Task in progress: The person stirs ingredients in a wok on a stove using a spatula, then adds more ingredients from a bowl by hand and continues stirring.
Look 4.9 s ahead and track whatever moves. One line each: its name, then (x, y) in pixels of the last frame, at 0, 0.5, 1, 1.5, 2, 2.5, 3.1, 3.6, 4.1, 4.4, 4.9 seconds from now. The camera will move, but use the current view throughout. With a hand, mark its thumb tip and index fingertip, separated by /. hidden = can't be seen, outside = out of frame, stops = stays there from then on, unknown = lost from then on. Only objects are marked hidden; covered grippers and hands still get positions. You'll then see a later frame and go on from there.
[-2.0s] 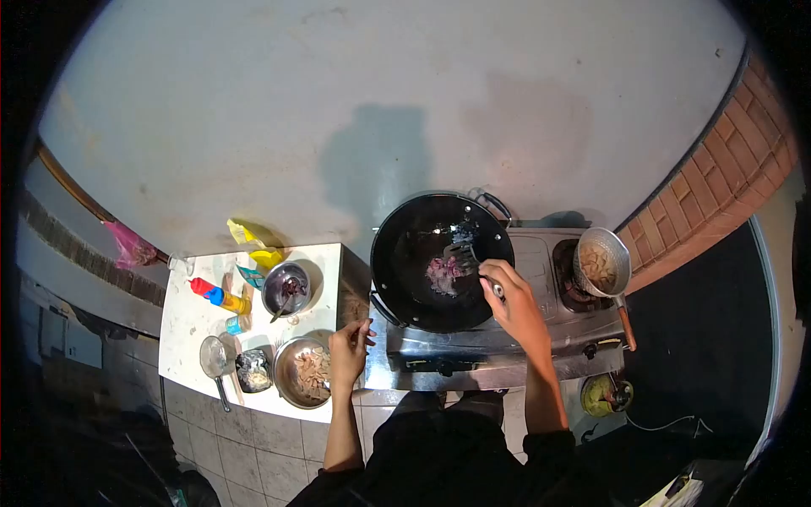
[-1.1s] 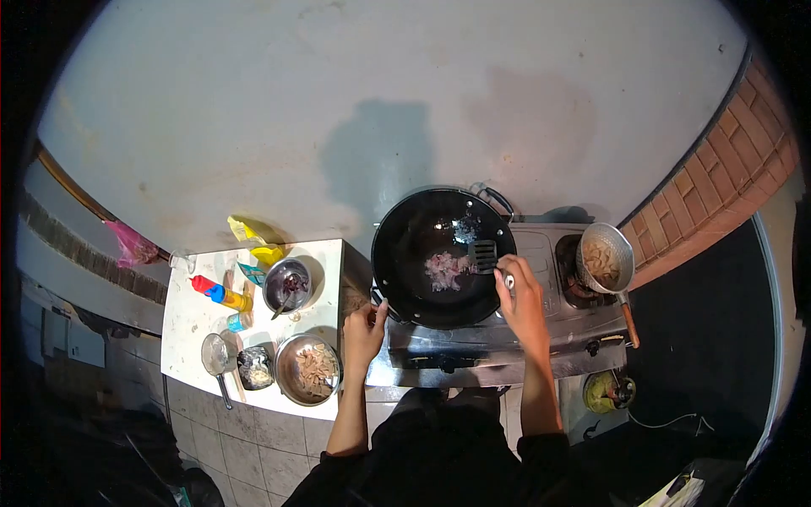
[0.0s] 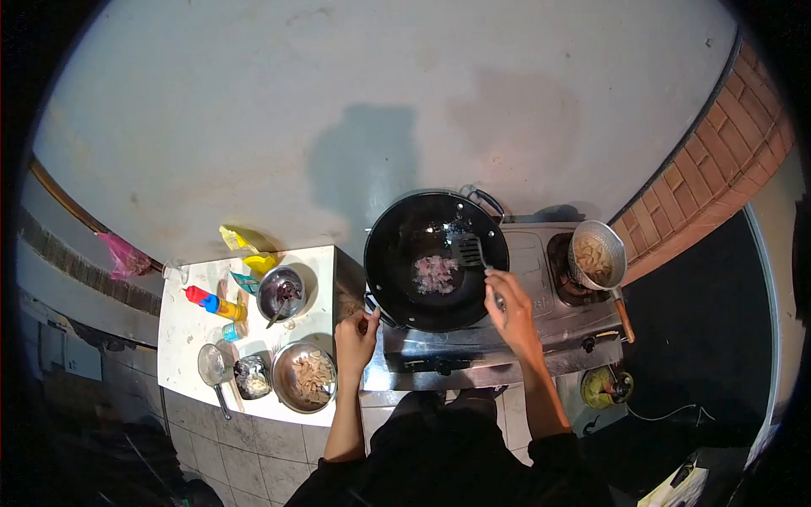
black slotted spatula: (482, 267) (469, 269) (468, 278) (467, 268) (461, 273) (465, 268) (468, 266) (484, 261) (467, 262) (479, 257) (466, 261)
right hand: (485, 291)/(488, 281) (485, 258)/(488, 261) (492, 261)/(490, 268) (485, 255)/(484, 259) (476, 268)/(474, 266) (477, 268)/(477, 263) (476, 263)/(477, 261) (489, 252)/(493, 249) (471, 245)/(476, 245) (484, 242)/(488, 242) (480, 245)/(484, 249)

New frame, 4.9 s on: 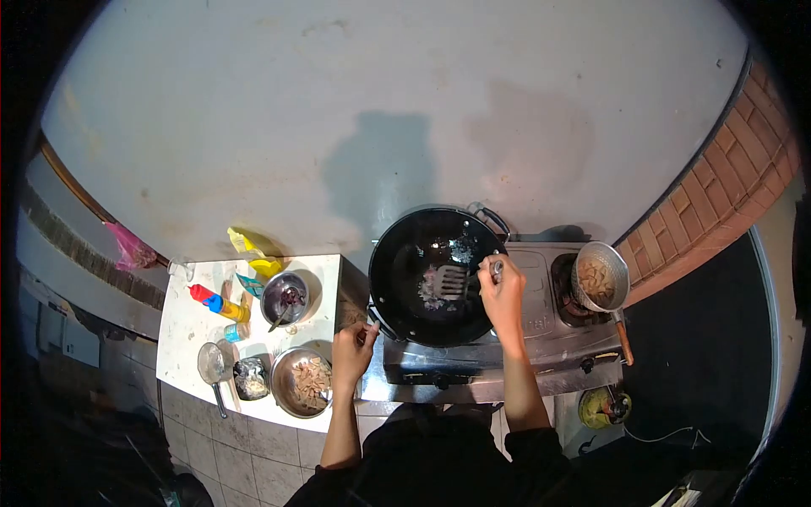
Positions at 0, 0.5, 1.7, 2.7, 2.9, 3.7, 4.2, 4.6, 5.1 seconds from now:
black slotted spatula: (469, 279) (493, 274) (491, 281) (473, 279) (471, 274) (458, 288) (455, 284) (470, 278) (473, 277)
left hand: (377, 324)/(372, 335) (381, 324)/(373, 332) (378, 336)/(371, 344) (375, 333)/(370, 340) (377, 333)/(370, 340) (373, 340)/(368, 346) (377, 345)/(372, 348) (376, 343)/(370, 347) (378, 337)/(372, 339)
right hand: (484, 264)/(487, 267) (503, 260)/(506, 262) (510, 274)/(508, 276) (477, 280)/(480, 275) (475, 278)/(479, 271) (464, 288)/(466, 282) (471, 269)/(469, 274) (491, 266)/(488, 270) (489, 266)/(487, 270)

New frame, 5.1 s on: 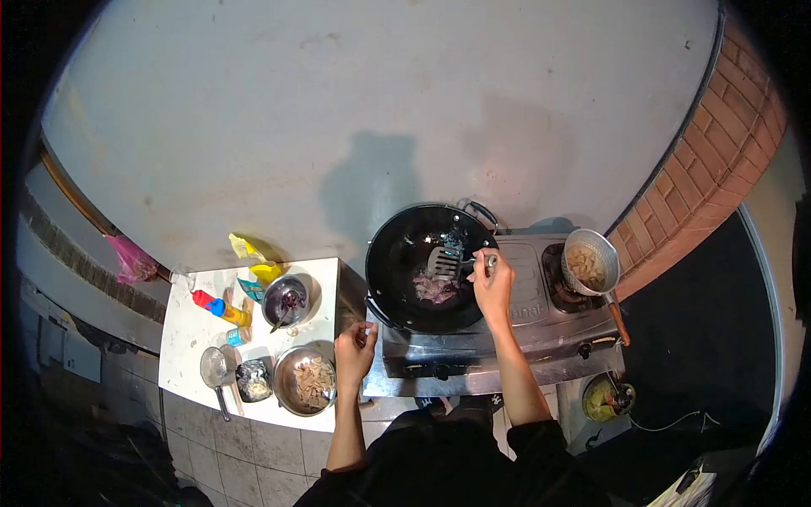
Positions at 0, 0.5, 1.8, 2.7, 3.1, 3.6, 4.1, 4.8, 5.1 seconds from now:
black slotted spatula: (464, 264) (489, 265) (491, 269) (469, 262) (460, 261) (469, 264) (463, 259) (466, 249) (461, 254)
left hand: (377, 326)/(370, 330) (375, 322)/(368, 324) (377, 322)/(372, 326) (366, 331)/(362, 335) (364, 334)/(360, 339) (364, 336)/(362, 340) (367, 339)/(363, 343) (377, 341)/(372, 348) (378, 336)/(374, 342)
right hand: (478, 252)/(476, 257) (503, 260)/(502, 261) (502, 259)/(507, 263) (466, 229)/(472, 232) (465, 232)/(472, 239) (469, 233)/(478, 241) (468, 231)/(477, 240) (472, 225)/(478, 233) (464, 226)/(473, 235)

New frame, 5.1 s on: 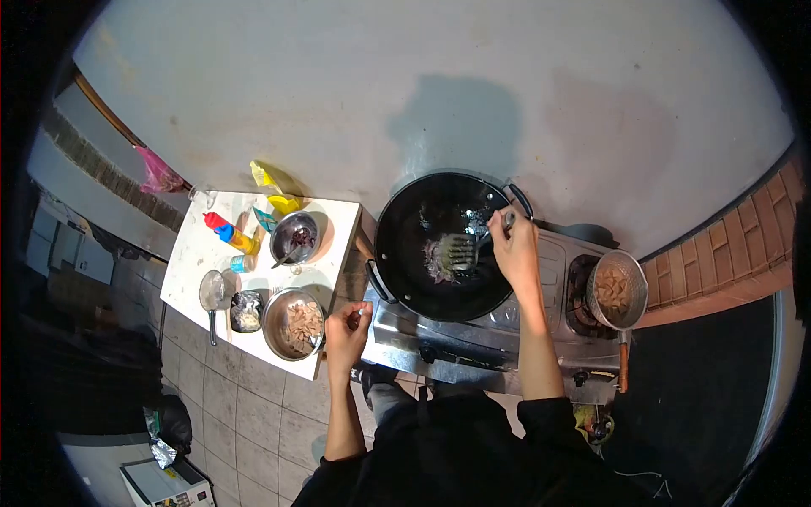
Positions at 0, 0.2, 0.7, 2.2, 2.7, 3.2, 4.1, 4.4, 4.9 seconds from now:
black slotted spatula: (482, 242) (494, 245) (476, 245) (493, 250) (496, 253) (484, 254) (490, 255) (485, 245) (472, 248)
left hand: (370, 304)/(365, 308) (368, 299)/(364, 300) (369, 302)/(365, 304) (372, 299)/(366, 299) (374, 298)/(368, 297) (374, 293)/(369, 294) stops
right hand: (493, 213)/(501, 225) (503, 213)/(509, 225) (490, 215)/(496, 226) (506, 221)/(512, 232) (507, 222)/(514, 233) (497, 226)/(504, 238) (504, 230)/(508, 239) (500, 226)/(503, 234) (483, 235)/(486, 236)

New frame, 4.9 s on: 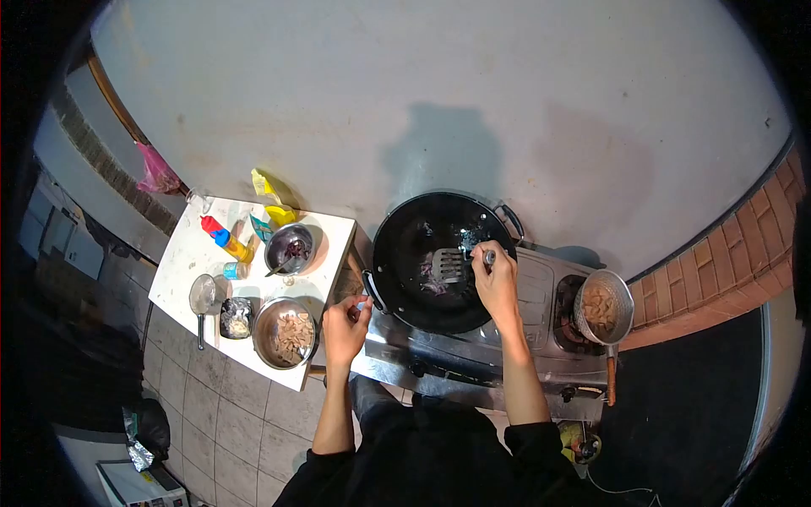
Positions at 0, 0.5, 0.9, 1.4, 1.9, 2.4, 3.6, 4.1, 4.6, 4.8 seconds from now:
black slotted spatula: (466, 262) (458, 258) (453, 260) (441, 277) (455, 273) (459, 271) (472, 277) (487, 274) (473, 269) (470, 270)
left hand: (370, 300)/(363, 300) (374, 306)/(363, 301) (370, 310)/(360, 300) (368, 308)/(359, 299) (366, 307)/(360, 298) (364, 304)/(360, 298) (377, 308)/(371, 299) (378, 321)/(368, 311) (379, 318)/(367, 304) (374, 313)/(361, 300)
right hand: (477, 250)/(480, 251) (465, 247)/(467, 248) (460, 254)/(464, 252) (444, 288)/(449, 283) (462, 276)/(464, 269) (471, 273)/(473, 270) (480, 274)/(483, 271) (492, 271)/(497, 266) (482, 267)/(484, 264) (479, 267)/(481, 264)

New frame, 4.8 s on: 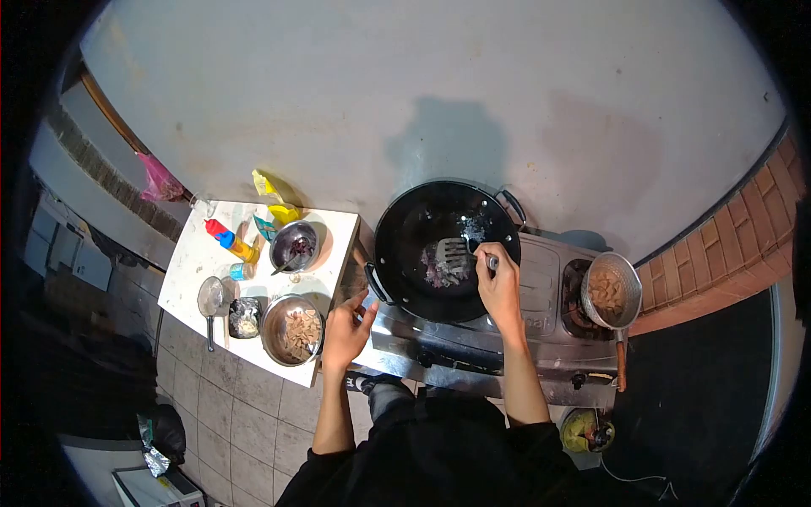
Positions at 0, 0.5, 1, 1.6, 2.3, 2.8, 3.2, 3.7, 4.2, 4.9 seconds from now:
left hand: (377, 305)/(365, 292) (375, 303)/(365, 293) (375, 302)/(367, 295) (365, 317)/(358, 306) (366, 316)/(360, 306) (365, 310)/(360, 301) (366, 305)/(363, 297) (369, 303)/(367, 293) (372, 304)/(365, 291) (378, 301)/(370, 289)
right hand: (480, 253)/(483, 250) (479, 252)/(482, 249) (477, 255)/(480, 254) (503, 246)/(499, 256) (509, 242)/(502, 253) (509, 246)/(502, 253) (495, 241)/(489, 249) (505, 246)/(499, 256) (508, 249)/(499, 260) (503, 246)/(493, 254)

